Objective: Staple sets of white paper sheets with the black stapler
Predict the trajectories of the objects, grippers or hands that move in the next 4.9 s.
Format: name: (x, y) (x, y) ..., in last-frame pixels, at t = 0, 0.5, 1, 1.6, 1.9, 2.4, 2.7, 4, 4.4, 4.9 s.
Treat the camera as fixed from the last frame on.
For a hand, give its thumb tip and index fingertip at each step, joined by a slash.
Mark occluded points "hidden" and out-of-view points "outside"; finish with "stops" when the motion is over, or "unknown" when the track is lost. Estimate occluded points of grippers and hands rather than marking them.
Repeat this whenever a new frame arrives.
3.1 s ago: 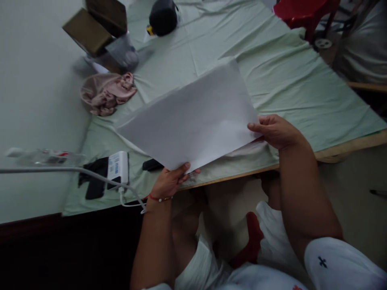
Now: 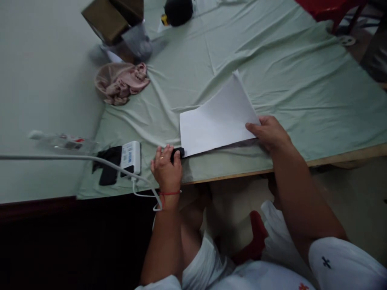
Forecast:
stack of white paper sheets: (220, 121) (227, 117) (238, 102) (229, 120) (224, 118) (235, 113) (238, 115) (237, 117) (234, 119) (236, 113)
left hand: (177, 153)/(177, 147) (219, 152)/(224, 147) (186, 138)/(186, 136) (198, 141)/(193, 142) (197, 141)/(189, 141) (203, 142)/(197, 145) (200, 138)/(198, 143) (187, 136)/(192, 143) (192, 137)/(191, 143) (194, 138)/(195, 142)
right hand: (244, 127)/(246, 128) (253, 123)/(256, 124) (272, 115)/(277, 112) (269, 118)/(272, 116) (269, 118)/(270, 115) (273, 111)/(277, 113) (274, 111)/(279, 115) (274, 111)/(279, 114) (272, 110)/(276, 114) (275, 106)/(281, 112)

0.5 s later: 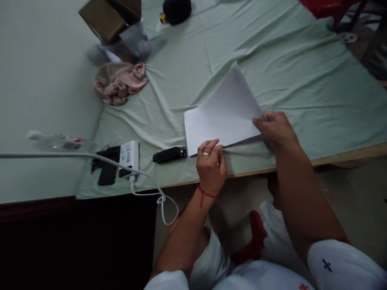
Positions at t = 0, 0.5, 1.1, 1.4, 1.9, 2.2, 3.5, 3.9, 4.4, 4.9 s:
stack of white paper sheets: (225, 115) (236, 100) (227, 118) (222, 116) (233, 111) (236, 114) (235, 116) (232, 117) (235, 112) (231, 110)
left hand: (217, 151)/(222, 146) (184, 137)/(184, 135) (196, 140)/(190, 141) (194, 141)/(186, 141) (201, 141)/(195, 144) (197, 138)/(196, 142) (184, 136)/(189, 142) (189, 136)/(189, 142) (192, 137)/(193, 141) (174, 133)/(190, 138)
right hand: (252, 121)/(254, 123) (271, 114)/(276, 111) (268, 116)/(270, 114) (268, 116)/(269, 114) (272, 109)/(276, 111) (273, 109)/(278, 113) (273, 109)/(278, 112) (271, 109)/(275, 112) (274, 104)/(280, 110) (273, 103)/(277, 109)

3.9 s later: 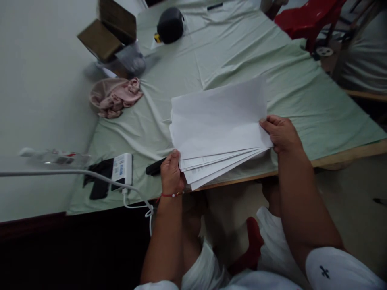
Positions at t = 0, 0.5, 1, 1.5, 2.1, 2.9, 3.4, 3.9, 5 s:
stack of white paper sheets: (220, 129) (222, 124) (218, 123) (207, 113) (225, 132) (222, 134) (228, 137) (227, 147) (198, 122)
left hand: (180, 148)/(181, 153) (182, 149)/(185, 152) (165, 146)/(182, 149) (179, 150)/(174, 148) (186, 153)/(182, 145) (195, 161)/(187, 152) (199, 165)/(191, 160) unknown
right hand: (255, 120)/(259, 123) (257, 116)/(263, 121) (256, 116)/(260, 120) (255, 123)/(258, 117) (258, 140)/(262, 126) (256, 143)/(260, 135) (256, 152)/(256, 141) (254, 150)/(261, 144) (250, 121)/(253, 132)

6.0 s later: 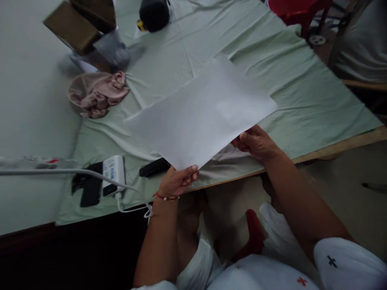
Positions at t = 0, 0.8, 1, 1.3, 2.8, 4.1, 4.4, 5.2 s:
stack of white paper sheets: (201, 114) (194, 114) (196, 117) (196, 123) (210, 129) (204, 128) (205, 132) (226, 125)
left hand: (201, 166)/(194, 169) (199, 167)/(191, 170) (192, 159)/(191, 168) (193, 162)/(192, 168) (187, 169)/(184, 172) (161, 165)/(161, 158) (165, 166)/(166, 159) (193, 152)/(190, 148)
right hand: (236, 135)/(236, 141) (238, 120)/(242, 125) (240, 117)/(247, 121) (245, 113)/(251, 130) (238, 138)/(249, 142) (225, 138)/(231, 139) (225, 136)/(231, 138) (260, 131)/(265, 133)

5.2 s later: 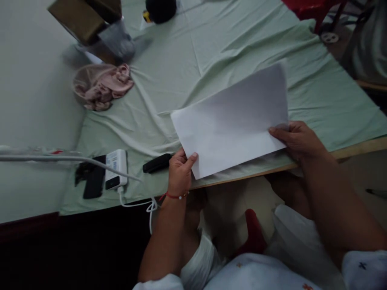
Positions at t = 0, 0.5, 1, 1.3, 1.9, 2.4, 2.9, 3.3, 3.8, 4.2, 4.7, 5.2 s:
stack of white paper sheets: (232, 123) (234, 121) (234, 121) (238, 113) (235, 111) (231, 131) (230, 121) (227, 114) (229, 111) (237, 142) (229, 146) (231, 132)
left hand: (197, 149)/(194, 146) (202, 147)/(198, 147) (195, 145)/(192, 153) (197, 148)/(190, 158) (195, 146)/(190, 159) (176, 141)/(191, 144) (191, 147)/(186, 137) (182, 159)/(172, 147) (190, 156)/(184, 150) (192, 162)/(183, 153) (195, 162)/(188, 158) (186, 154)/(194, 152)
right hand: (267, 131)/(271, 133) (267, 124)/(271, 123) (267, 125)/(270, 122) (268, 123)/(273, 120) (267, 120)/(275, 117) (264, 128)/(267, 125) (267, 134)/(269, 122) (268, 129)/(279, 114) (273, 123)/(283, 109) (261, 140)/(272, 127) (253, 147)/(265, 140) (260, 127)/(266, 123)

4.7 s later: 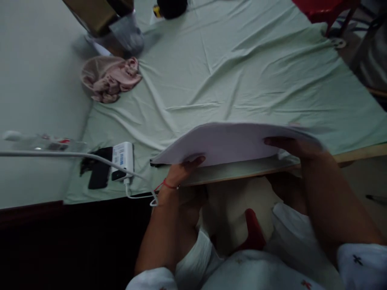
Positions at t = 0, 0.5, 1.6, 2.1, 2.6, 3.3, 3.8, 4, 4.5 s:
stack of white paper sheets: (236, 143) (239, 129) (211, 106) (211, 106) (213, 117) (211, 117) (217, 116) (230, 118) (238, 115)
left hand: (202, 158)/(194, 153) (195, 148)/(200, 148) (207, 157)/(207, 165) (209, 160)/(207, 168) (212, 162)/(215, 171) (210, 161)/(208, 173) (211, 170)/(207, 188) (214, 175)/(210, 193) (210, 158)/(209, 165)
right hand: (260, 145)/(272, 139) (268, 126)/(274, 121) (262, 132)/(265, 137) (269, 124)/(272, 132) (267, 119)/(274, 131) (266, 128)/(274, 140) (274, 129)/(266, 123) (276, 136)/(273, 132) (265, 134)/(278, 143)

